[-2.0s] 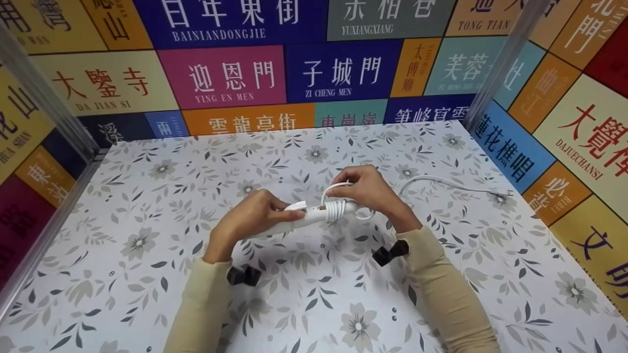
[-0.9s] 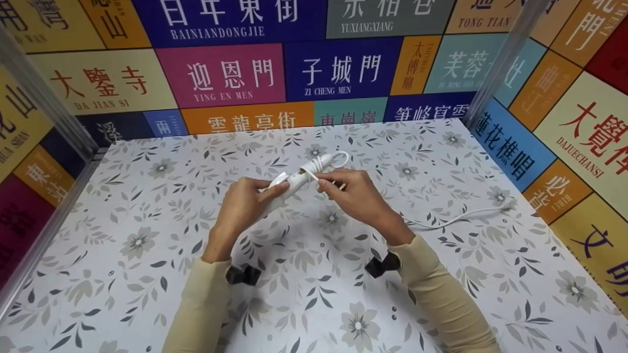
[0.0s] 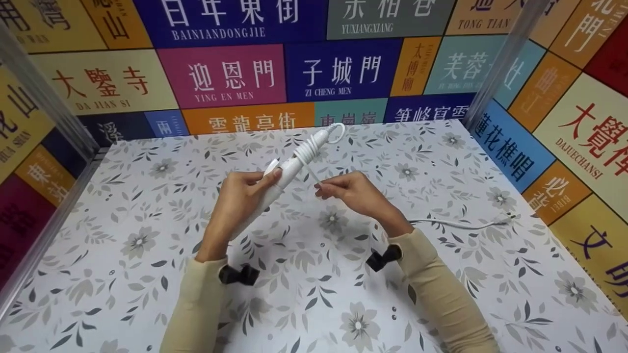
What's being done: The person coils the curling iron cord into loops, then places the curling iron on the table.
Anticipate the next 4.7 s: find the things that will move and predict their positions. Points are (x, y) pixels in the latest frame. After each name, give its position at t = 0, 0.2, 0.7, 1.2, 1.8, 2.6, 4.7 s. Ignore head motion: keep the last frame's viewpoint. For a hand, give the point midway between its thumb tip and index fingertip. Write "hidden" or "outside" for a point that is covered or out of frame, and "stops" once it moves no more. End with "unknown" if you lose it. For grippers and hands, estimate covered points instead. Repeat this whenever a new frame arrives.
white curling iron with cord: (285, 175) (288, 176) (300, 201) (308, 220) (308, 214) (296, 189) (302, 203)
left hand: (286, 177) (290, 177) (301, 200) (307, 221) (306, 213) (294, 191) (305, 203)
right hand: (324, 184) (326, 185) (342, 185) (336, 190) (330, 188) (327, 181) (339, 188)

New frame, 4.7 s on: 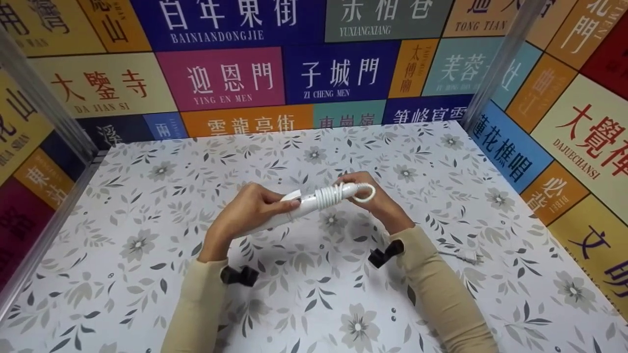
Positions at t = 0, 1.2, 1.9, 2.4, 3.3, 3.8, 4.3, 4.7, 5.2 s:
white curling iron with cord: (301, 205) (303, 213) (295, 192) (286, 179) (294, 191) (302, 213) (304, 221) (308, 222) (304, 212)
left hand: (304, 204) (301, 211) (294, 193) (288, 182) (297, 190) (301, 214) (305, 221) (308, 223) (304, 207)
right hand: (338, 189) (322, 189) (320, 180) (320, 181) (330, 192) (332, 196) (328, 201) (327, 200) (321, 192)

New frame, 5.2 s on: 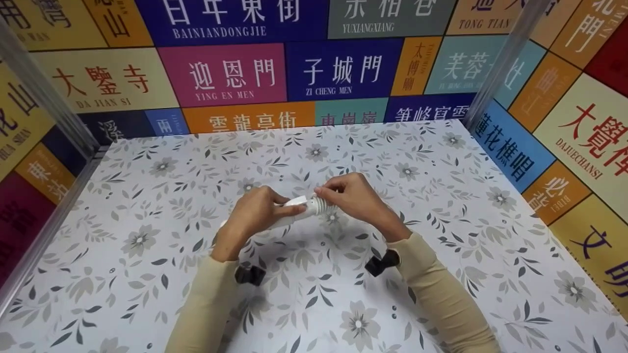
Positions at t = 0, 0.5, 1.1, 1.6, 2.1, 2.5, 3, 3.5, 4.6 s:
white curling iron with cord: (305, 209) (299, 197) (292, 183) (287, 170) (288, 171) (297, 186) (303, 207) (306, 220) (300, 203)
left hand: (305, 204) (299, 193) (294, 183) (290, 166) (291, 172) (300, 180) (305, 201) (309, 217) (302, 200)
right hand: (322, 189) (320, 184) (321, 189) (327, 174) (330, 181) (336, 182) (334, 190) (328, 200) (320, 196)

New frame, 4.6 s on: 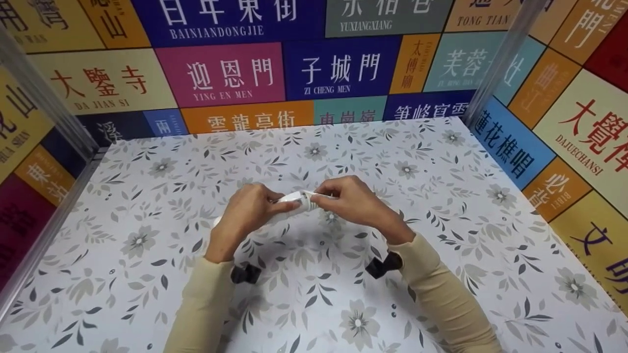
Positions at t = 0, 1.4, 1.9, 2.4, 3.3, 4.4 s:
white curling iron with cord: (298, 203) (285, 179) (291, 186) (297, 203) (306, 220) (297, 205)
left hand: (300, 199) (289, 174) (293, 184) (302, 199) (305, 221) (296, 201)

